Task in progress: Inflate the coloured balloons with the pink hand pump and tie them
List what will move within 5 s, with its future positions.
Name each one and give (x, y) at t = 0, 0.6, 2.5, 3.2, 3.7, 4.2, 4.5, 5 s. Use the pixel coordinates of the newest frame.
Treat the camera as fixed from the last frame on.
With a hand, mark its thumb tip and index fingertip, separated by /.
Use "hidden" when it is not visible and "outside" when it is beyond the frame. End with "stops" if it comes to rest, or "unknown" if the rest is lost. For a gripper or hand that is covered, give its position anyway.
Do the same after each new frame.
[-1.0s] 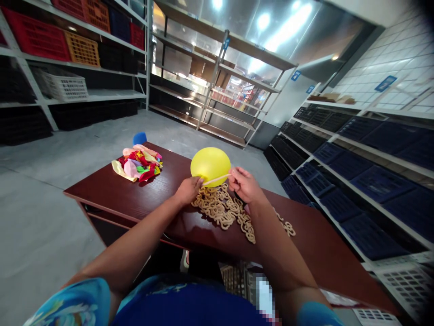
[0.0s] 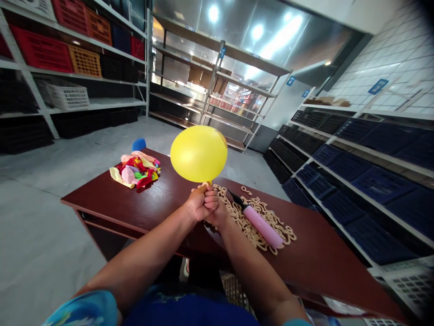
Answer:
yellow balloon: (199, 154) (196, 166) (204, 174) (198, 171) (192, 147) (188, 147) hidden hidden
beige rubber band: (207, 187) (206, 192) (207, 194) (213, 192) (200, 147) hidden hidden hidden
left hand: (213, 184)/(209, 189) (204, 185)/(202, 194) (208, 191)/(208, 202) (214, 193)/(207, 200) (171, 164)/(171, 162) (155, 161)/(154, 160) (153, 151)/(153, 150) (156, 156)/(156, 155)
right hand: (206, 193)/(200, 192) (211, 195)/(208, 196) (209, 194)/(207, 193) (217, 184)/(216, 185) (209, 173)/(211, 172) (218, 196)/(217, 196) (217, 196)/(215, 195) (217, 202)/(214, 204)

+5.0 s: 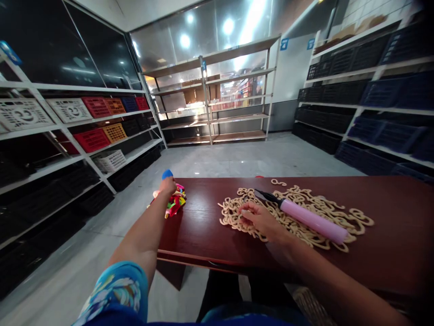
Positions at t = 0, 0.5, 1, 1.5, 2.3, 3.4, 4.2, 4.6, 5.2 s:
peach balloon: hidden hidden (219, 207) (217, 215) (216, 192) (202, 204) (166, 186) (179, 186) (175, 190)
pink hand pump: (306, 217) (306, 217) (306, 217) (306, 217) (268, 221) (249, 220) (254, 205) (239, 203) (237, 204)
right hand: (240, 210)/(240, 212) (233, 214)/(234, 215) (220, 212)/(221, 214) (241, 209)/(238, 205) (286, 242)/(282, 220) (262, 238)/(260, 219) (274, 219)/(273, 207) (255, 215)/(256, 203) (253, 215)/(253, 204)

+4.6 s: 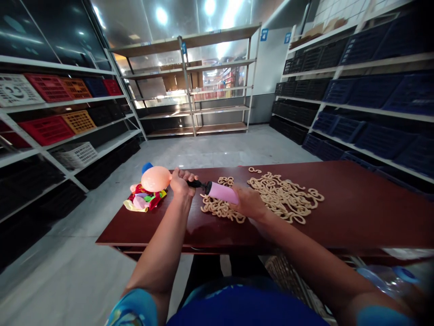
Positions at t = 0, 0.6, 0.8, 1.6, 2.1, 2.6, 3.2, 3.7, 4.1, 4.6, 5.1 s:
peach balloon: (156, 178) (152, 183) (140, 179) (124, 181) (141, 181) (144, 184) (136, 184) (127, 181) (145, 176) (144, 180) (135, 181)
pink hand pump: (218, 191) (216, 192) (219, 191) (227, 191) (218, 196) (216, 197) (221, 196) (232, 195) (215, 196) (220, 197) (235, 196)
left hand: (179, 167)/(179, 178) (178, 171)/(177, 182) (169, 170)/(168, 181) (158, 173)/(158, 184) (172, 174)/(172, 187) (174, 174)/(176, 189) (165, 175)/(172, 187) (160, 173)/(163, 184) (176, 171)/(180, 181) (178, 172)/(183, 181) (169, 173)/(172, 183)
right hand: (233, 201)/(233, 190) (231, 201)/(231, 191) (235, 200)/(234, 191) (243, 199)/(240, 190) (231, 205)/(231, 194) (230, 203)/(229, 194) (233, 203)/(233, 196) (245, 200)/(244, 192) (229, 203)/(230, 195) (234, 204)/(234, 197) (248, 201)/(246, 195)

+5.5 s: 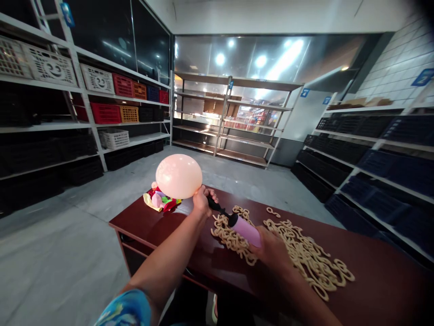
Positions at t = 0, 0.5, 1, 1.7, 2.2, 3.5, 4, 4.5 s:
peach balloon: (179, 177) (181, 181) (180, 180) (187, 177) (175, 180) (262, 182) (309, 227) (218, 187)
pink hand pump: (243, 227) (237, 226) (242, 230) (241, 226) (247, 228) (299, 250) stops
left hand: (206, 186)/(205, 195) (211, 189)/(209, 198) (209, 189)/(207, 199) (214, 190)/(212, 199) (206, 185)/(205, 194) unknown
right hand: (255, 241)/(255, 232) (249, 240)/(250, 232) (253, 243)/(252, 234) (250, 241)/(252, 233) (259, 242)/(259, 234) (267, 243)/(258, 233) (271, 249)/(255, 246) (243, 227)/(240, 225)

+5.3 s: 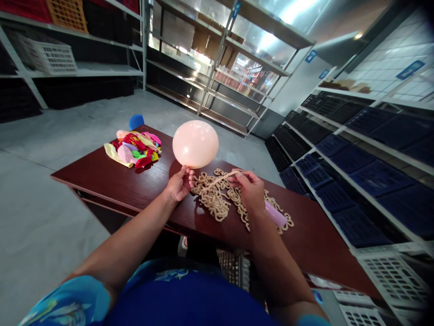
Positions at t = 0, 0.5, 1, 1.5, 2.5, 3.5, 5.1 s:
peach balloon: (195, 144) (207, 159) (160, 148) (206, 154) (205, 148) (191, 160) (184, 163)
beige rubber band: (224, 177) (199, 184) (189, 184) (166, 162) (187, 184) (192, 189) (204, 192)
left hand: (188, 167)/(188, 172) (193, 180)/(194, 185) (183, 174)/(184, 181) (193, 187)/(192, 193) (186, 182)/(186, 190) (194, 189)/(196, 197) (205, 189)/(201, 199)
right hand: (238, 172)/(236, 174) (200, 201)/(198, 199) (197, 190)/(196, 193) (180, 163)/(174, 162) (194, 190)/(192, 192) (194, 191)/(196, 194) (209, 181)/(206, 181)

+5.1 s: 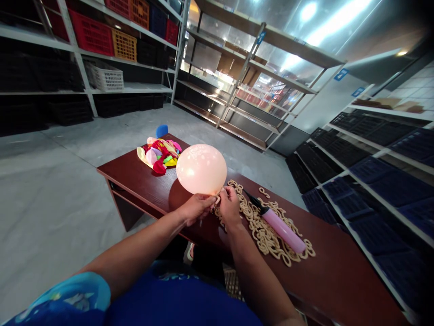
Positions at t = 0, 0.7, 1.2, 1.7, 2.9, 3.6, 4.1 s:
peach balloon: (201, 169) (207, 155) (223, 151) (208, 147) hidden hidden hidden
pink hand pump: (280, 228) (280, 228) (280, 228) (280, 228) (290, 231) (229, 217) (225, 215)
beige rubber band: (217, 199) (221, 183) (234, 162) hidden hidden hidden hidden
left hand: (218, 196)/(213, 206) (209, 189)/(209, 199) (171, 165)/(169, 162) (167, 166)/(168, 164) (202, 179)/(204, 178) (193, 172)/(198, 170) (196, 175)/(200, 174)
right hand: (222, 189)/(220, 190) (232, 178)/(231, 179) (236, 163)/(237, 165) (214, 180)/(213, 178) (253, 208)/(256, 200) (236, 233)/(240, 215) (231, 231)/(235, 214)

